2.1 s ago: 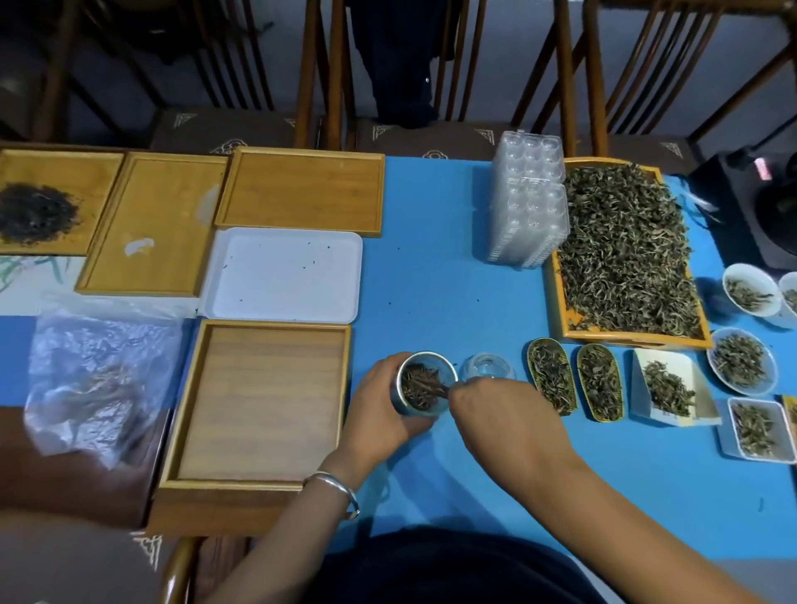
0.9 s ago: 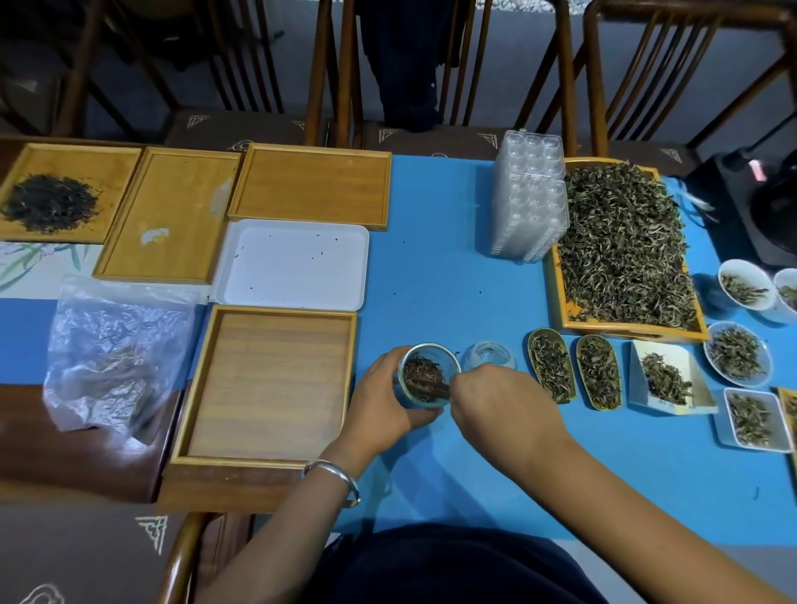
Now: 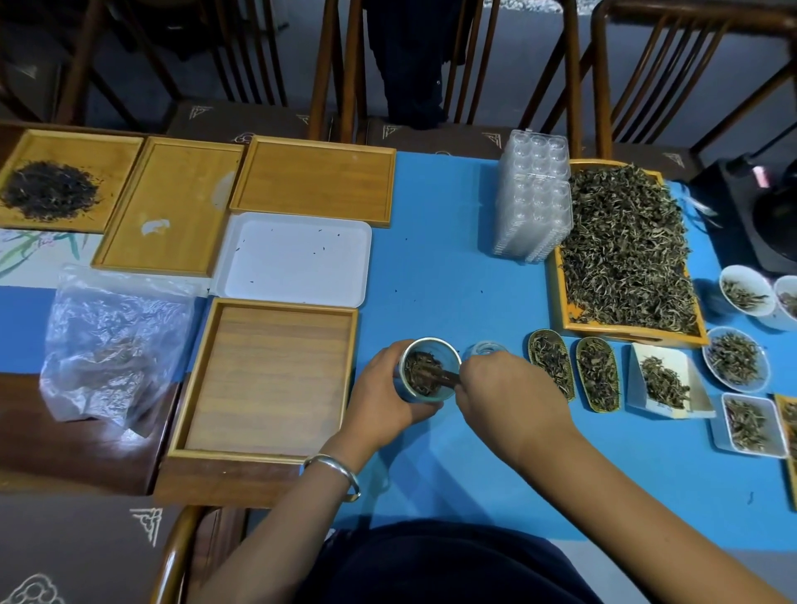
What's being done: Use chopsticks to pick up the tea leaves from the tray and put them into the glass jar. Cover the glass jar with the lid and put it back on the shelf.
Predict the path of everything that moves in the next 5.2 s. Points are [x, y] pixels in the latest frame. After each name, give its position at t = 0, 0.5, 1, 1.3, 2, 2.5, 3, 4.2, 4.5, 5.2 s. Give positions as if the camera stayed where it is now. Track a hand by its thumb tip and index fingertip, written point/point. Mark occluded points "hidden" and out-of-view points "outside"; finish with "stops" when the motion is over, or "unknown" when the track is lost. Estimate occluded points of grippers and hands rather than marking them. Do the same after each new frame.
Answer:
glass jar of tea leaves: [426, 372] [423, 371] [425, 370] [417, 369] [306, 327] [296, 331] [380, 307] [412, 326] [408, 337] [416, 353]
glass lid with knob: [486, 350] [486, 350] [486, 350] [486, 350] [486, 350] [486, 350] [486, 350] [465, 299] [430, 310] [428, 324]
chopstick-like tea tongs: [447, 377] [447, 368] [447, 382] [464, 364] [363, 282] [349, 293] [356, 299] stops
left hand: [442, 404]/[423, 348] [437, 402]/[420, 344] [437, 399]/[422, 342] [429, 400]/[415, 343] [337, 353]/[300, 313] [325, 352]/[290, 315] [401, 340]/[377, 294] [431, 361]/[411, 306] [438, 364]/[421, 310] [445, 381]/[427, 327]
right hand: [471, 376]/[470, 383] [478, 374]/[472, 384] [479, 385]/[467, 391] [476, 364]/[496, 373] [373, 294]/[377, 292] [365, 306]/[367, 294] [461, 362]/[479, 321] [472, 259]/[459, 298] [441, 270]/[423, 287] [428, 290]/[417, 284]

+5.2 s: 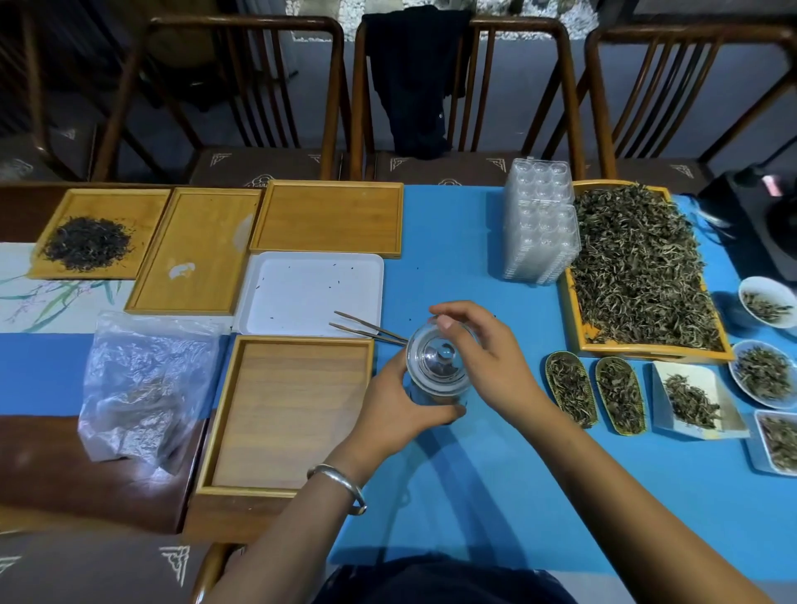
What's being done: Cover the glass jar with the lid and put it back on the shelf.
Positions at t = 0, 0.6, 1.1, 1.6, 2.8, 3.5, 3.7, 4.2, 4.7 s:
glass jar of tea leaves: [432, 384] [434, 393] [440, 392] [448, 418] [428, 381] [514, 394] [696, 435] hidden hidden
glass lid with knob: [442, 356] [451, 344] [465, 346] [464, 353] [444, 333] [561, 349] [786, 400] hidden hidden
left hand: [462, 410]/[442, 357] [452, 410]/[445, 351] [457, 417]/[459, 348] [463, 438]/[477, 379] [453, 398]/[441, 341] [518, 416]/[520, 355] [686, 467]/[697, 397] unknown
right hand: [440, 323]/[430, 317] [417, 377]/[428, 314] [427, 366]/[435, 313] [433, 380]/[421, 331] [437, 366]/[455, 308] [516, 380]/[544, 351] [712, 423]/[762, 395] unknown

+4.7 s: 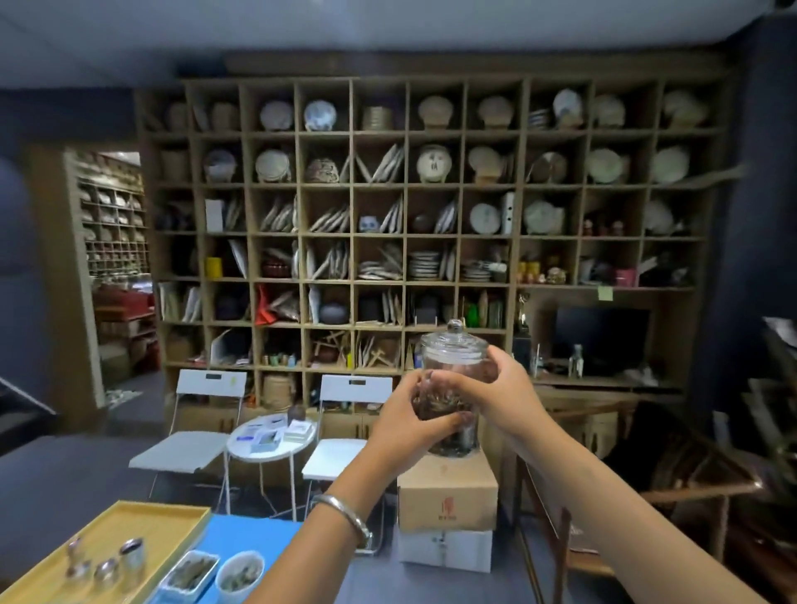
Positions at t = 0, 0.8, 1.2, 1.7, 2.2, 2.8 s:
glass jar of tea leaves: [451, 401] [440, 304] [439, 283] [430, 271] [420, 262] [416, 272]
glass lid with knob: [455, 342] [442, 281] [439, 265] [431, 256] [420, 250] [416, 261]
left hand: [470, 418]/[446, 378] [448, 310]/[440, 298] [445, 286]/[439, 278] [434, 273]/[430, 266] [423, 265]/[417, 258] [419, 274]/[412, 270]
right hand: [433, 379]/[450, 347] [434, 291]/[441, 283] [434, 274]/[438, 270] [426, 263]/[430, 260] [415, 255]/[420, 252] [411, 266]/[416, 264]

